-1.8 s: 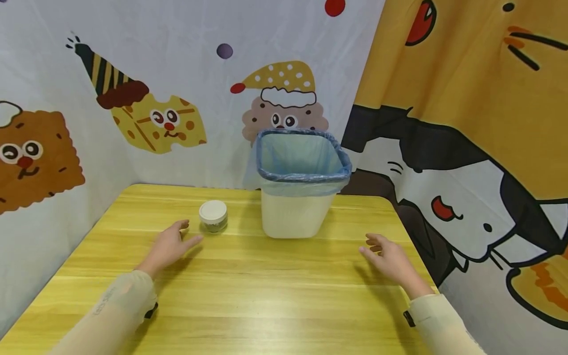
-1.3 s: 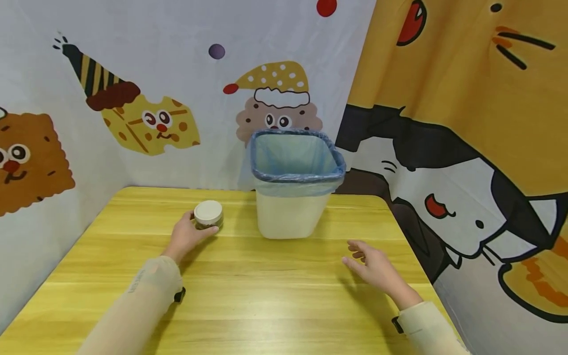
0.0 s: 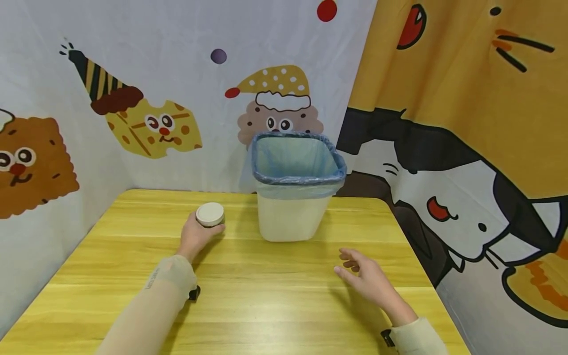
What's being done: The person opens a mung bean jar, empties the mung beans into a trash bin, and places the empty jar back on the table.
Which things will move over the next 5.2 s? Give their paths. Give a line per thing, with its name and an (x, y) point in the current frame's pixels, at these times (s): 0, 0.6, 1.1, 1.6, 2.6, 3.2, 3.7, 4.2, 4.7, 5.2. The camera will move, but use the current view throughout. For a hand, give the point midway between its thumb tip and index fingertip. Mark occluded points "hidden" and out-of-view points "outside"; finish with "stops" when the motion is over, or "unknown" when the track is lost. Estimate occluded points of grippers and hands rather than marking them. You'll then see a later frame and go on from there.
clear mung bean jar: (210, 223) (208, 221) (211, 228) (223, 240) (254, 262) (261, 265) (259, 271) (256, 268) (263, 276) (273, 253)
white round jar lid: (209, 212) (207, 211) (210, 217) (223, 228) (258, 250) (268, 257) (268, 262) (265, 262) (274, 273) (286, 250)
left hand: (212, 219) (210, 216) (215, 222) (229, 232) (262, 259) (269, 263) (268, 270) (263, 268) (268, 277) (280, 251)
right hand: (338, 260) (335, 257) (334, 252) (328, 250) (307, 259) (303, 263) (296, 267) (293, 267) (289, 274) (290, 248)

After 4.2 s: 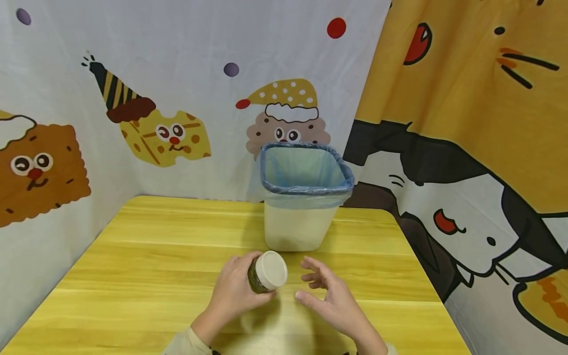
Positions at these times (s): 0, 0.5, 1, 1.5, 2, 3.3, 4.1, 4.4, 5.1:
clear mung bean jar: (263, 275) (269, 283) (281, 261) (286, 249) (288, 250) (287, 249) (282, 247) (283, 248) (285, 250)
white round jar lid: (272, 269) (281, 281) (293, 258) (299, 247) (301, 249) (302, 245) (300, 246) (297, 245) (302, 250)
left hand: (269, 275) (275, 285) (288, 259) (295, 249) (293, 251) (292, 233) (288, 232) (287, 232) (291, 237)
right hand: (300, 276) (296, 282) (298, 256) (291, 245) (293, 249) (296, 242) (295, 244) (305, 239) (302, 242)

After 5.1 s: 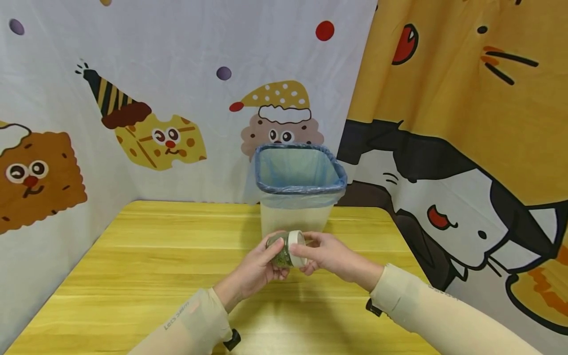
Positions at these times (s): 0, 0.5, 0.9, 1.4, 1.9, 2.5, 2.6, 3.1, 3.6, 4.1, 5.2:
clear mung bean jar: (280, 249) (279, 251) (278, 251) (278, 254) (277, 256) (275, 254) (275, 255) (274, 261) (275, 260) (276, 260) (272, 256)
white round jar lid: (297, 248) (296, 251) (295, 249) (295, 252) (294, 252) (292, 253) (293, 253) (292, 259) (293, 260) (289, 253) (285, 249)
left hand: (286, 236) (285, 238) (285, 238) (285, 240) (284, 242) (283, 242) (283, 243) (281, 249) (282, 248) (280, 244) (275, 237)
right hand: (297, 240) (291, 248) (291, 245) (289, 250) (289, 253) (286, 252) (287, 250) (290, 255) (286, 260) (283, 249) (280, 246)

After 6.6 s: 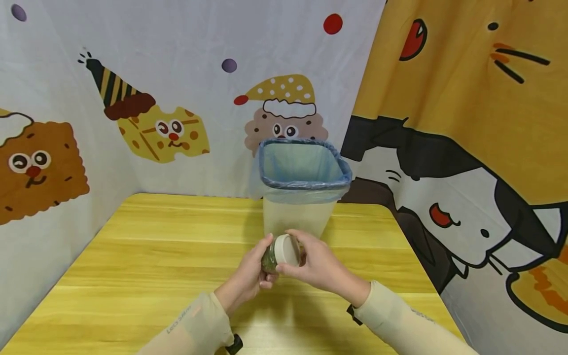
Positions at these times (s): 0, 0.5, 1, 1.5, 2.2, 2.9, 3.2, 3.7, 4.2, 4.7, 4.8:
clear mung bean jar: (273, 257) (274, 260) (277, 261) (274, 255) (250, 252) (247, 256) (248, 259) (247, 262) stops
white round jar lid: (288, 251) (292, 253) (296, 246) (315, 231) (364, 208) (372, 228) (372, 233) (372, 236) (373, 237) (377, 239) (377, 239)
left hand: (278, 245) (280, 243) (281, 250) (275, 247) (256, 252) (254, 257) (255, 259) (255, 262) (256, 262) (251, 261) (251, 261)
right hand: (283, 249) (286, 251) (291, 245) (310, 229) (362, 207) (373, 230) (373, 237) (373, 241) (374, 242) (377, 233) (377, 231)

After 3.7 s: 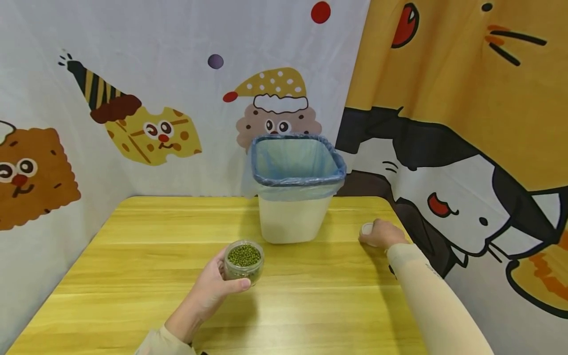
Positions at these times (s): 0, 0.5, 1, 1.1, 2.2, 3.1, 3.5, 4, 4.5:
clear mung bean jar: (242, 263) (242, 262) (238, 262) (238, 262) (220, 252) (214, 249) (206, 230) (208, 173) (229, 143)
left hand: (250, 263) (251, 262) (246, 262) (246, 261) (227, 252) (220, 248) (211, 228) (215, 171) (234, 143)
right hand: (371, 235) (372, 235) (375, 227) (374, 225) (339, 201) (301, 196) stops

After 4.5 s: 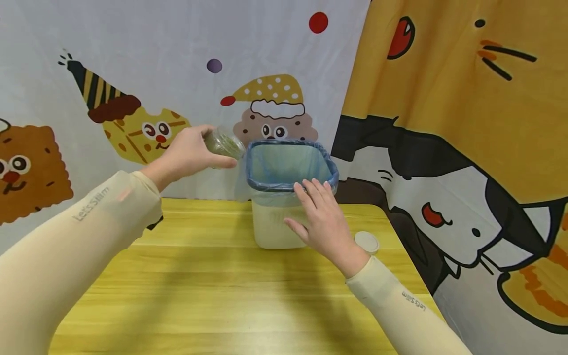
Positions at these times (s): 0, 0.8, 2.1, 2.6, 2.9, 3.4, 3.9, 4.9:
clear mung bean jar: (224, 146) (251, 141) (256, 135) (253, 129) (256, 130) (257, 130) (259, 131) (261, 127)
left hand: (229, 147) (255, 145) (261, 138) (257, 131) (258, 130) (259, 130) (260, 133) (262, 127)

